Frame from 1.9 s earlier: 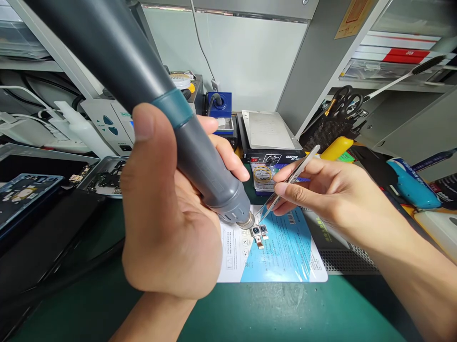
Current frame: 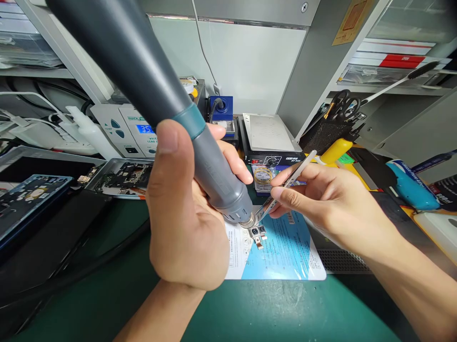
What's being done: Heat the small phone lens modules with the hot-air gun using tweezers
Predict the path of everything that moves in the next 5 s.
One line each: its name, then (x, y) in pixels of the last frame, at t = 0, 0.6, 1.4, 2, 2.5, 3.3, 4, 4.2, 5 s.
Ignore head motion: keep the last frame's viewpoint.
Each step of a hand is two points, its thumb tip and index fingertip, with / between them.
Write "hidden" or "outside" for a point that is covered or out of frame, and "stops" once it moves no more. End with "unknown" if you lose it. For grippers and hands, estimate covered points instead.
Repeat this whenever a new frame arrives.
grey hot-air gun: (189, 123) (181, 119) (184, 119) (177, 118) (181, 119) (173, 115) (175, 118) (177, 118) (181, 118)
right hand: (266, 192)/(275, 188) (266, 195)/(274, 190) (263, 202)/(272, 195) (263, 196)/(273, 190) (266, 193)/(272, 188) (266, 188)/(272, 189) (264, 192)/(271, 189) (263, 196)/(272, 192) (264, 189)/(273, 189)

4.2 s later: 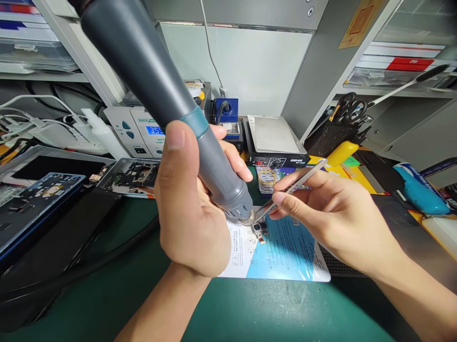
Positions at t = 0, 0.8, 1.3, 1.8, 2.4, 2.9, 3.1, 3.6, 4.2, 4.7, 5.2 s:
metal tweezers: (289, 191) (291, 189) (290, 189) (290, 189) (297, 181) (299, 184) (295, 189) (290, 185) (288, 185) (292, 184) (292, 189)
left hand: (149, 120)/(234, 141) (168, 114)/(232, 138) (169, 117)/(232, 141) (171, 116)/(232, 138) (160, 118)/(225, 136) (166, 114)/(227, 133) (169, 115)/(227, 133) (169, 112)/(228, 131) (160, 111)/(224, 131) (162, 114)/(222, 133) (168, 111)/(227, 136)
right hand: (269, 197)/(277, 193) (270, 190)/(279, 190) (269, 190)/(278, 191) (268, 189)/(278, 187) (279, 184)/(282, 181) (287, 187)/(287, 184) (283, 192)/(285, 189) (281, 191)/(281, 184) (275, 192)/(280, 191) (280, 188)/(282, 187) (277, 195)/(282, 195)

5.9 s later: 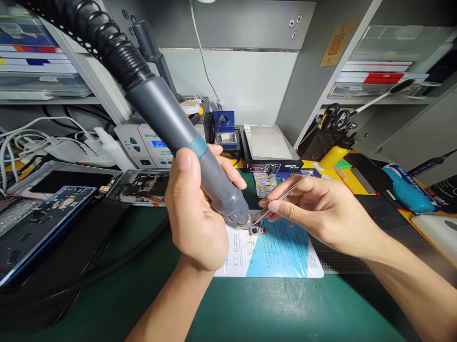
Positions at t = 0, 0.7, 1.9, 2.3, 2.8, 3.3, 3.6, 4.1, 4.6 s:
right hand: (268, 203)/(272, 207) (268, 203)/(273, 208) (266, 204)/(271, 206) (265, 207)/(267, 207) (264, 203)/(269, 195) (261, 205)/(266, 201) (264, 206)/(270, 205) (265, 204)/(267, 204) (265, 208)/(264, 201)

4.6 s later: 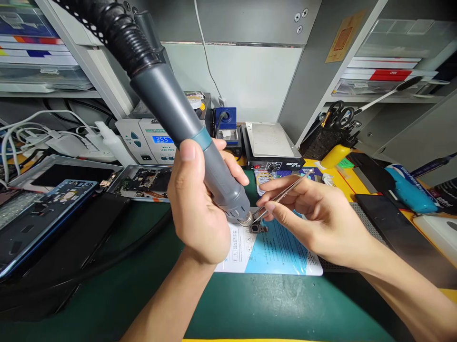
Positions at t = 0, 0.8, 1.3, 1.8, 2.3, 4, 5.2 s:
grey hot-air gun: (201, 139) (196, 139) (199, 140) (203, 141) (200, 141) (196, 139) (90, 119)
metal tweezers: (282, 195) (281, 192) (280, 193) (282, 191) (279, 193) (294, 185) (253, 333)
small phone lens module: (257, 227) (257, 227) (257, 227) (257, 227) (257, 227) (257, 227) (243, 242)
left hand: (184, 136)/(225, 147) (176, 134)/(222, 148) (180, 135)/(225, 149) (182, 137)/(227, 151) (181, 136)/(226, 150) (175, 135)/(222, 149) (44, 118)/(148, 124)
right hand: (266, 205)/(265, 198) (263, 196)/(264, 190) (263, 198)/(264, 192) (263, 195)/(267, 187) (261, 199)/(264, 193) (274, 197)/(273, 186) outside/(233, 310)

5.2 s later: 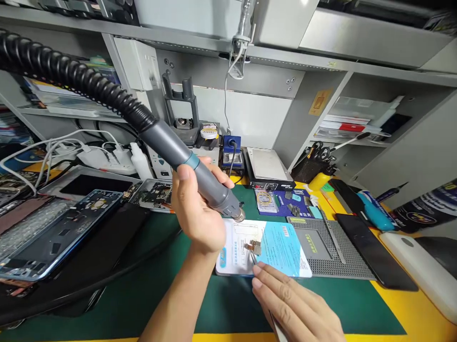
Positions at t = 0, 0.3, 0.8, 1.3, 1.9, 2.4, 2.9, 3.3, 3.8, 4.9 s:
grey hot-air gun: (191, 162) (191, 161) (192, 162) (209, 162) (230, 170) (236, 175) (239, 177) (241, 177) stops
metal tweezers: (268, 306) (277, 316) (307, 243) (302, 225) (302, 215) (301, 220) (299, 229) (302, 233) hidden (307, 234)
small phone lens module: (253, 247) (256, 247) (261, 244) stops
left hand: (181, 165)/(212, 164) (177, 165)/(211, 165) (178, 164)/(211, 166) (198, 163)/(233, 168) (213, 166)/(251, 179) (220, 170)/(253, 182) (229, 171)/(256, 184) (232, 173)/(258, 185) (232, 173)/(258, 185) (236, 173)/(261, 187)
right hand: outside/(255, 289) (273, 308)/(256, 283) (297, 236)/(290, 239) (296, 226)/(293, 234) (297, 216)/(290, 217) (295, 222)/(290, 219) (290, 239)/(291, 241) (289, 244)/(292, 251) unknown

